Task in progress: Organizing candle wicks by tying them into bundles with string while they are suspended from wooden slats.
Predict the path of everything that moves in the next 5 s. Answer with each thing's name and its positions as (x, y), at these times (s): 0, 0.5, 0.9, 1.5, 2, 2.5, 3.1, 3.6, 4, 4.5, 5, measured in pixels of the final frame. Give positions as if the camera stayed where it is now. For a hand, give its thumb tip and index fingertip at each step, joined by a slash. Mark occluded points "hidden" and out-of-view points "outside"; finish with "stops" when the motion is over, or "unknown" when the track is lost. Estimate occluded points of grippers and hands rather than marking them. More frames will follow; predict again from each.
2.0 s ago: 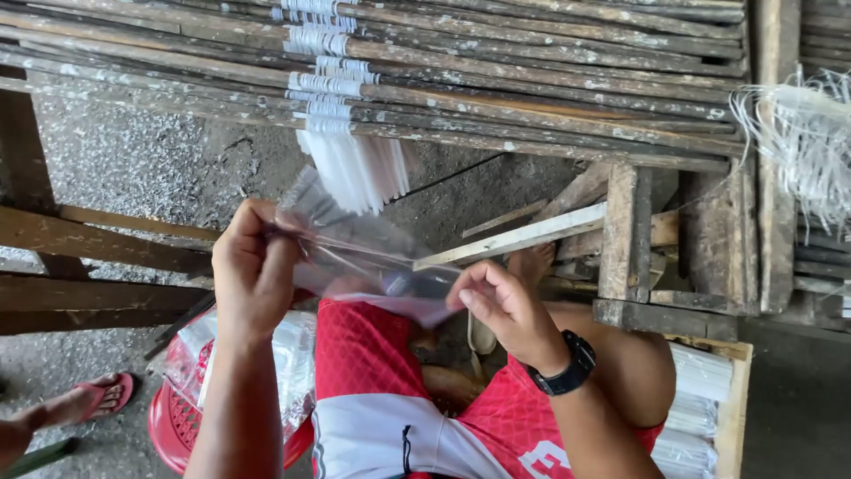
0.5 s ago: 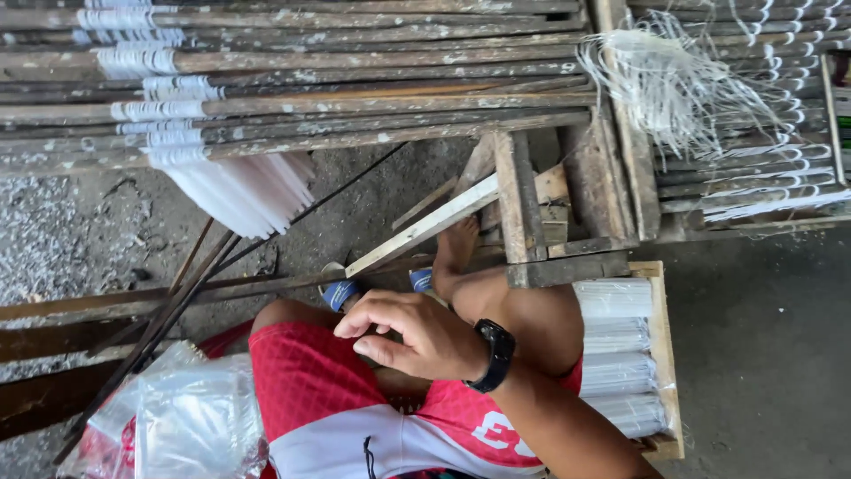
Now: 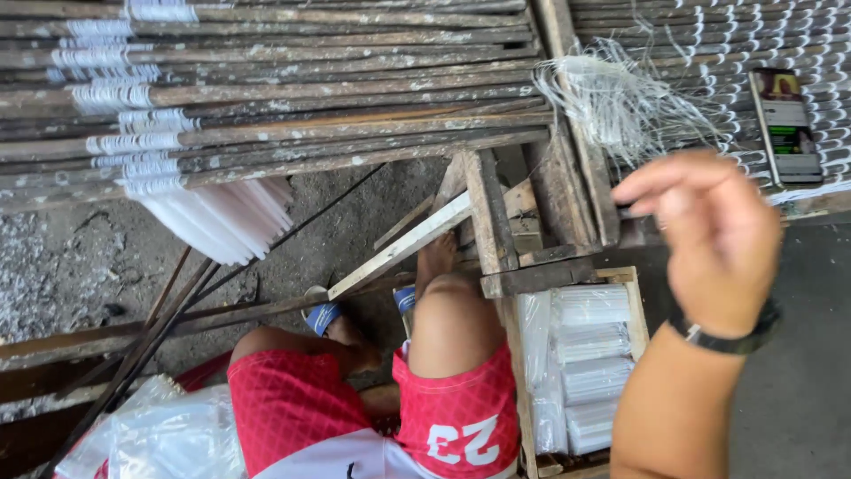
short piece of white string: hidden hidden hidden (711, 73) (764, 53) outside (310, 238) (306, 287) (36, 247) (55, 231) hidden
wax-spotted wooden slat: (199, 181) (199, 181) (199, 181) (199, 181) (199, 181) (199, 181) (199, 181) (199, 181) (199, 181) (238, 230) (239, 279)
bunch of thin white candles: (202, 229) (202, 229) (202, 229) (202, 229) (202, 229) (202, 229) (202, 229) (202, 229) (202, 229) (218, 264) (222, 315)
right hand: (676, 190)/(643, 184) (777, 89)/(764, 79) (776, 125)/(779, 105) (762, 64)/(755, 74) outside outside/(827, 93) (345, 274)/(334, 239) (308, 281)/(305, 282) (329, 213)/(320, 200) (350, 224)/(349, 217) (353, 278)/(354, 267)

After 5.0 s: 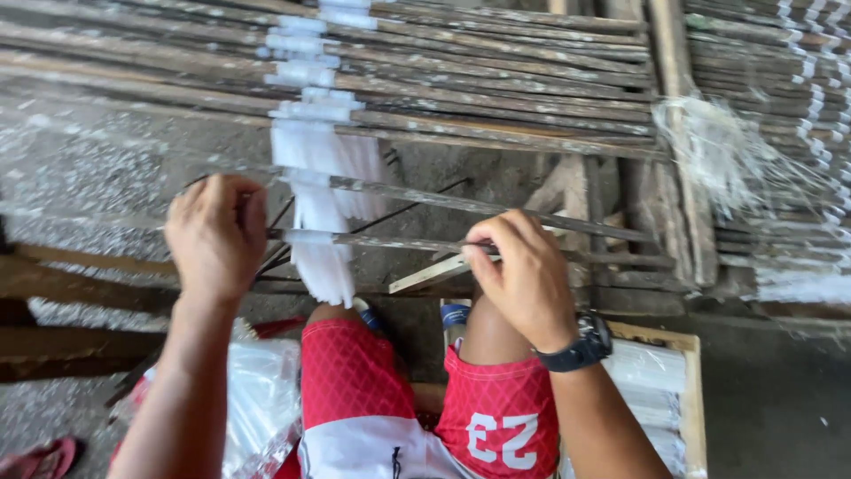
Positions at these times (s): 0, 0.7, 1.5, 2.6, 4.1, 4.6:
wax-spotted wooden slat: (352, 239) (284, 241) (325, 242) (257, 236) stops
bunch of thin white candles: (323, 270) (315, 279) (353, 272) (365, 269) (378, 276) (391, 263)
left hand: (258, 194)/(252, 195) (243, 195)/(238, 204) (250, 197)/(242, 209) (284, 210)/(289, 206) (349, 234)/(347, 245) (352, 237)/(354, 240)
right hand: (468, 250)/(471, 241) (296, 251)/(301, 240) (365, 238)/(372, 243) (383, 233)/(389, 239) stops

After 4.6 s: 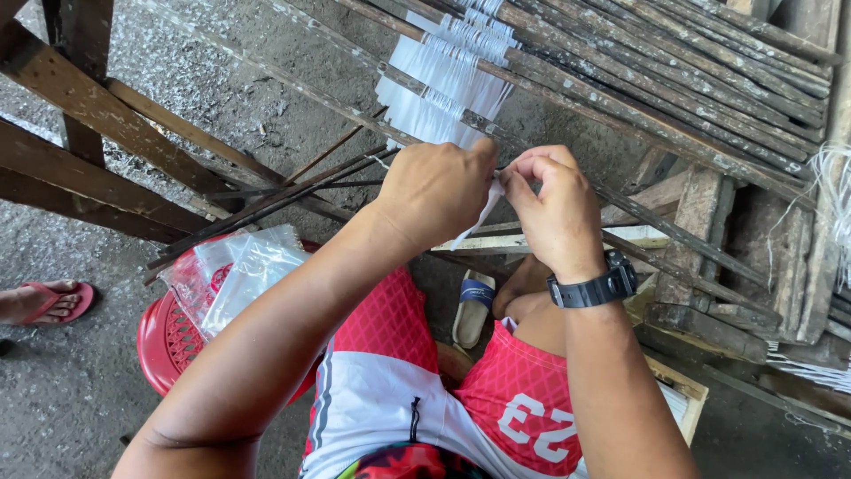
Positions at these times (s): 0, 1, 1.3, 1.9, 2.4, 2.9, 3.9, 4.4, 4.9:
short piece of white string: (497, 173) (495, 176) (521, 172) (551, 159) (541, 142) (557, 147) (487, 260) (515, 227) (519, 229)
bunch of thin white candles: (481, 213) (466, 208) (461, 206) (462, 222) (461, 221) (463, 218) (468, 212) stops
left hand: (480, 170)/(476, 174) (479, 183)/(472, 172) (418, 170)/(416, 168) (533, 155)/(529, 157) (534, 151)/(528, 120) (553, 158)/(547, 141) (498, 282)/(494, 277) (513, 215)/(514, 223) (518, 215)/(519, 219)
right hand: (506, 177)/(508, 184) (512, 170)/(509, 173) (581, 168)/(571, 180) (585, 151)/(567, 136) (541, 145)/(534, 146) (583, 130)/(581, 139) (487, 253)/(469, 249) (520, 234)/(512, 236) (526, 238)/(515, 241)

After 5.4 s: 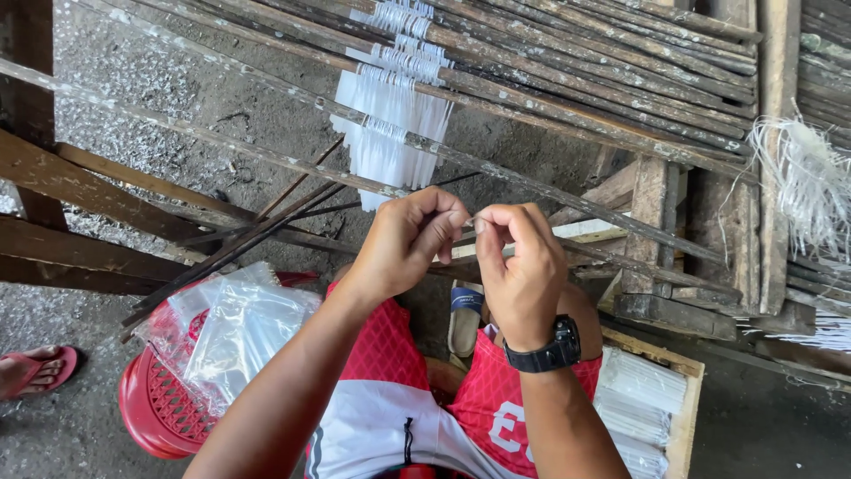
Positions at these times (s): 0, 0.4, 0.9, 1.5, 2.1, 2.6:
short piece of white string: (471, 222) (473, 224) (479, 230) (496, 239) (462, 204) hidden
wax-spotted wooden slat: (388, 190) (388, 190) (388, 190) (388, 190) (426, 200) (446, 200)
wax-spotted wooden slat: (406, 137) (406, 137) (406, 137) (406, 137) (406, 137) (444, 164)
bunch of thin white candles: (382, 164) (382, 164) (382, 164) (382, 164) (382, 164) (405, 171)
left hand: (460, 216)/(463, 229) (465, 211)/(467, 225) (464, 228)/(478, 216) (468, 224)/(468, 226) (376, 120)/(373, 127) (352, 146)/(348, 119)
right hand: (485, 219)/(484, 219) (481, 226)/(483, 219) (494, 225)/(492, 231) (523, 248)/(519, 256) (580, 260)/(588, 243) (600, 244)/(596, 226)

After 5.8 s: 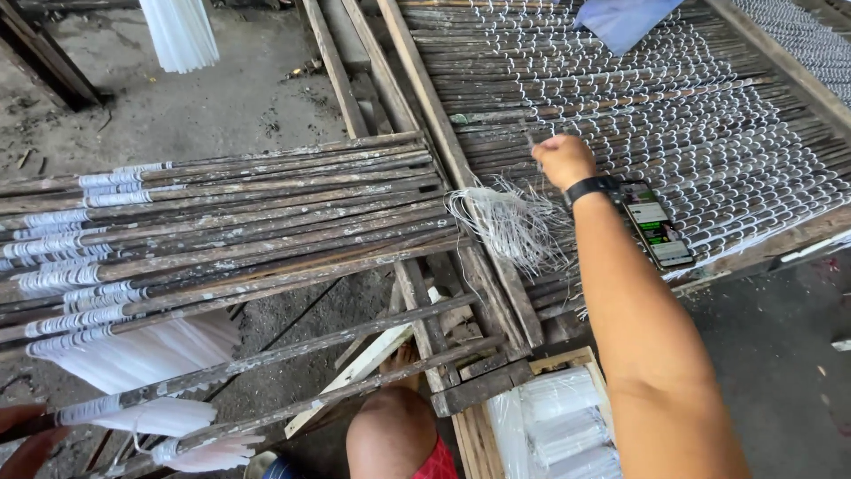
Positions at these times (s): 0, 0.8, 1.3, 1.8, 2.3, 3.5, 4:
short piece of white string: (531, 140) (627, 51) (481, 236) outside outside hidden hidden
wax-spotted wooden slat: (146, 394) (151, 382) outside outside outside (73, 416) (94, 409)
bunch of thin white candles: (149, 416) (145, 412) outside outside outside (165, 429) (179, 403)
left hand: (63, 430)/(46, 409) (72, 414)/(61, 397) outside outside outside outside outside
right hand: (532, 149)/(533, 153) (633, 70)/(626, 68) (351, 468)/(351, 467) outside outside (140, 393)/(202, 378) (195, 369)/(213, 366)

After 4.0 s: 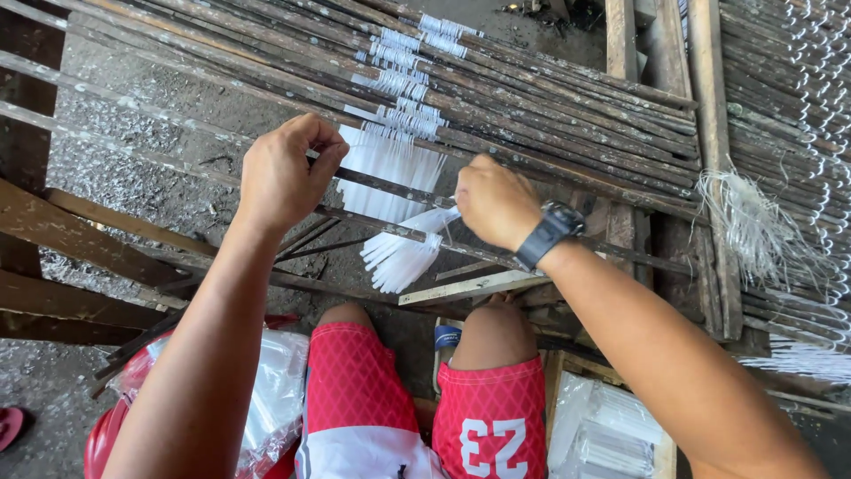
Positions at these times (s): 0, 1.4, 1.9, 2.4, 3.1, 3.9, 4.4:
short piece of white string: hidden (463, 205) (473, 200) (472, 207) (502, 189) (509, 140) (532, 157)
wax-spotted wooden slat: (392, 189) (468, 211) stops
bunch of thin white candles: (431, 220) (457, 233) (464, 238) (456, 232) (472, 229) (468, 237) (467, 238)
left hand: (338, 153)/(337, 149) (452, 201)/(445, 200) (462, 207)/(458, 208) (462, 208)/(455, 204) (481, 184)/(468, 189) (516, 170)/(509, 176) (494, 194)/(495, 177)
right hand: (456, 201)/(462, 207) (482, 203)/(481, 214) (483, 202)/(477, 207) (496, 214)/(488, 196) (535, 177)/(529, 182) (480, 196)/(476, 195) (502, 180)/(496, 177)

